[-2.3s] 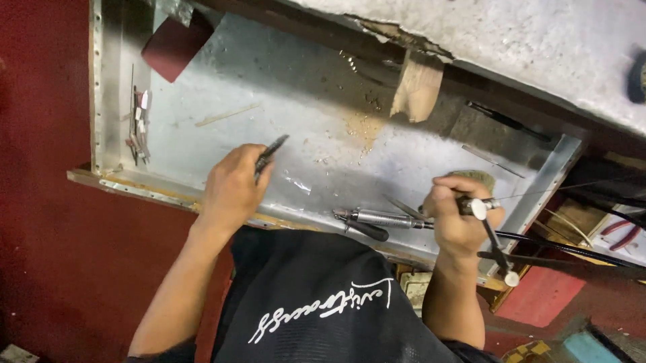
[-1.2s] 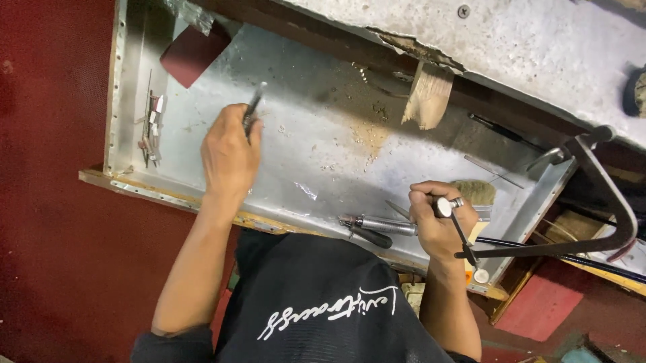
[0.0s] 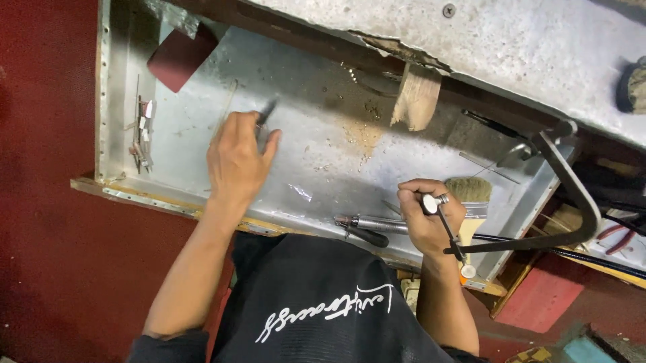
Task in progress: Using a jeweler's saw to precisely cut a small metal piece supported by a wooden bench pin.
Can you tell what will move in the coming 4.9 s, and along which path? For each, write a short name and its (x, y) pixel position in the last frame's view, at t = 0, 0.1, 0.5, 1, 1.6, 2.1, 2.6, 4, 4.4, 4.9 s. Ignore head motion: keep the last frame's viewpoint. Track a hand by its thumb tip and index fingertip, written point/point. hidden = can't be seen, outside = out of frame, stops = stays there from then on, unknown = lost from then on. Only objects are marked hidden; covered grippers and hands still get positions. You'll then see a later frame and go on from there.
jeweler's saw: (520, 212) (527, 210) (547, 215) (633, 209) outside outside (381, 219) (565, 275) (561, 279) (576, 288)
dark metal tweezers: (263, 116) (299, 138) (322, 149) (301, 150) (299, 153) (303, 162) (315, 203) (379, 201) (372, 203) (366, 207)
small metal workpiece: hidden hidden hidden hidden hidden hidden (351, 224) (401, 205) (407, 195) (399, 198)
left hand: (276, 135)/(256, 121) (294, 149)/(292, 138) (302, 152)/(308, 149) (316, 157)/(315, 153) (318, 164)/(316, 155) (325, 171)/(324, 165) (339, 215)/(338, 208) (398, 200)/(401, 200) (341, 217)/(385, 185) (343, 223)/(381, 190)
right hand: (403, 188)/(404, 186) (405, 187)/(402, 189) (421, 191)/(412, 193) (530, 180)/(504, 161) (575, 173)/(539, 158) (527, 194)/(521, 177) (357, 244)/(362, 230) (408, 201)/(407, 196) (413, 197)/(415, 191) (406, 210)/(406, 199)

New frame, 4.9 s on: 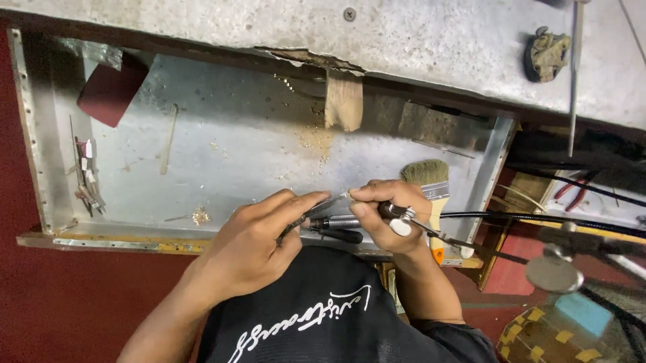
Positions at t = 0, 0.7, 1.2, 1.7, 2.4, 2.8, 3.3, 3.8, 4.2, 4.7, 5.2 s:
jeweler's saw: (515, 250) (508, 204) (520, 230) (517, 216) (360, 151) (345, 157) (342, 156) (314, 140) (342, 152) (347, 162) (354, 164)
dark metal tweezers: (315, 209) (315, 204) (315, 192) (318, 191) hidden hidden hidden hidden hidden hidden hidden
small metal workpiece: (345, 195) (344, 191) (343, 182) (345, 178) hidden hidden hidden hidden hidden hidden hidden
left hand: (296, 230)/(326, 190) (283, 228)/(320, 189) (288, 216)/(317, 175) (297, 216)/(323, 175) (295, 181)/(322, 126) (297, 177)/(320, 122) (293, 179)/(321, 124) (292, 176)/(321, 123) (290, 173)/(321, 124) stops
right hand: (354, 205)/(353, 194) (341, 195)/(344, 182) (351, 186)/(350, 177) (348, 182)/(349, 173) (352, 175)/(341, 162) (347, 175)/(341, 163) (346, 174)/(338, 161) (340, 155)/(334, 148) (343, 166)/(334, 156) (348, 168)/(335, 164) (344, 168)/(339, 169)

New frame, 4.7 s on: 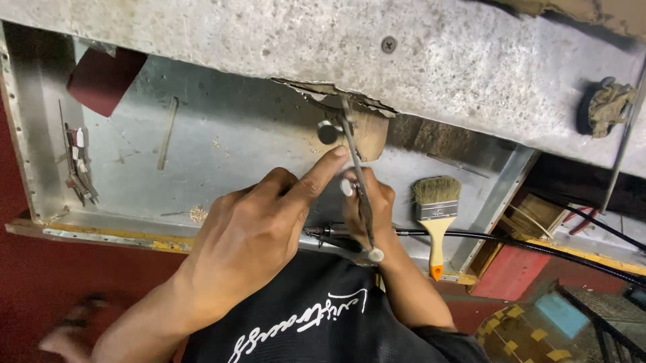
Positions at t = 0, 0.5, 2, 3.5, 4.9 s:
jeweler's saw: (358, 176) (365, 181) (356, 178) (357, 166) (383, 183)
left hand: (298, 199)/(338, 155) (297, 196)/(338, 155) (297, 201)/(337, 154) (294, 202)/(337, 156) (303, 211)/(333, 171)
right hand: (358, 183)/(345, 177) (354, 185)/(349, 183) (354, 180)/(353, 183) (352, 166)/(355, 176) (353, 183)/(352, 191)

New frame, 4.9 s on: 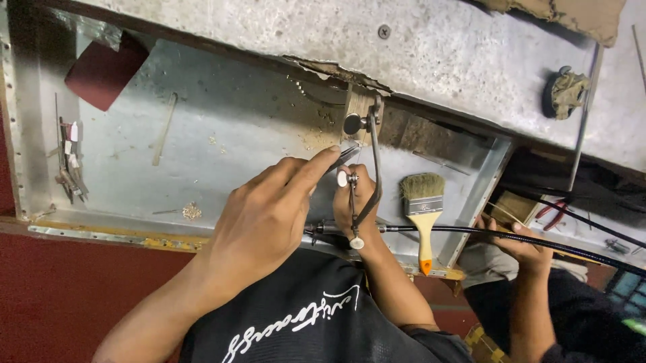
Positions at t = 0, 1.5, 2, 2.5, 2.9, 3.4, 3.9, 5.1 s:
jeweler's saw: (373, 173) (374, 173) (373, 174) (393, 166) (390, 170) (388, 176) (404, 168) (414, 135)
left hand: (302, 191)/(331, 151) (313, 188)/(343, 139) (315, 187)/(343, 139) (304, 186)/(345, 136) (300, 187)/(347, 136) (310, 181)/(352, 137) (296, 182)/(345, 129) (317, 176)/(352, 130)
right hand: (345, 173)/(344, 183) (344, 182)/(343, 183) (343, 181)/(341, 183) (355, 145)/(346, 143) (354, 155)/(353, 169) (352, 172)/(352, 177) (349, 154)/(352, 172) (345, 154)/(360, 174)

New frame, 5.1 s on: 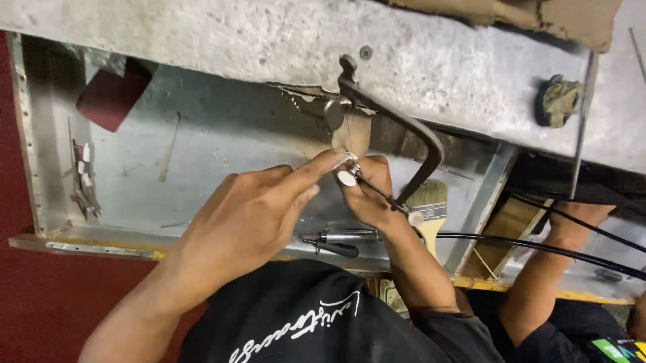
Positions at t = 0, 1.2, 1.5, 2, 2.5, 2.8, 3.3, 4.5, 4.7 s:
jeweler's saw: (409, 146) (360, 179) (364, 179) (380, 177) (397, 168) (394, 174) (394, 165) (381, 179) (369, 173)
dark metal tweezers: hidden (308, 182) (313, 183) (320, 180) (320, 179) (316, 178) stops
small metal workpiece: (352, 156) (335, 157) (337, 158) (333, 158) (332, 156) (331, 156) stops
left hand: (310, 195)/(340, 150) (292, 207)/(310, 168) (296, 208)/(317, 169) (300, 209)/(326, 152) (297, 206)/(324, 152) (300, 202)/(324, 149) (298, 204)/(323, 159) (299, 203)/(321, 157) (296, 204)/(320, 150)
right hand: (342, 167)/(357, 187) (333, 181)/(336, 191) (340, 185)/(335, 193) (340, 183)/(338, 186) (343, 171)/(345, 187) (348, 182)/(352, 194) (328, 164)/(339, 185) (348, 192)/(349, 197) (348, 172)/(349, 176)

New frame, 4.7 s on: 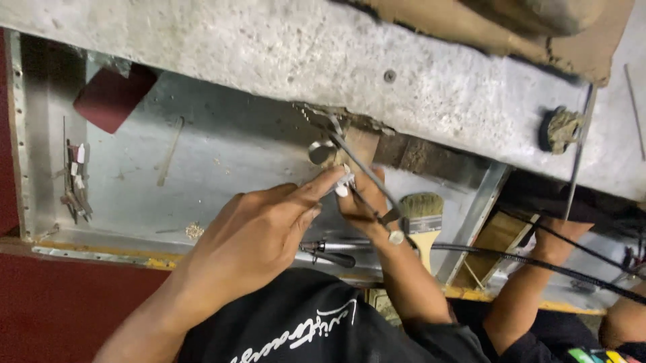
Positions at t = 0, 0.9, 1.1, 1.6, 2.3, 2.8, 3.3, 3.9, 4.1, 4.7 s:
jeweler's saw: (373, 182) (368, 199) (367, 165) (400, 160) (403, 167) (403, 171) (408, 172) (395, 185) (392, 188) (388, 187)
small metal workpiece: (347, 169) (354, 170) (354, 166) (354, 172) (354, 172) (352, 173) (352, 172) (359, 169) stops
left hand: (313, 215)/(341, 163) (319, 217)/(349, 162) (313, 216)/(346, 165) (319, 218)/(339, 176) (297, 215)/(330, 173) (299, 214)/(332, 169) (308, 212)/(337, 170) (318, 212)/(348, 169) stops
right hand: (352, 179)/(353, 184) (351, 191)/(349, 199) (353, 174)/(345, 169) (345, 173)/(364, 194) (342, 167)/(346, 191) (341, 165)/(333, 160) (341, 170)/(347, 189) (355, 188)/(358, 200) (351, 183)/(364, 202) (352, 182)/(359, 196)

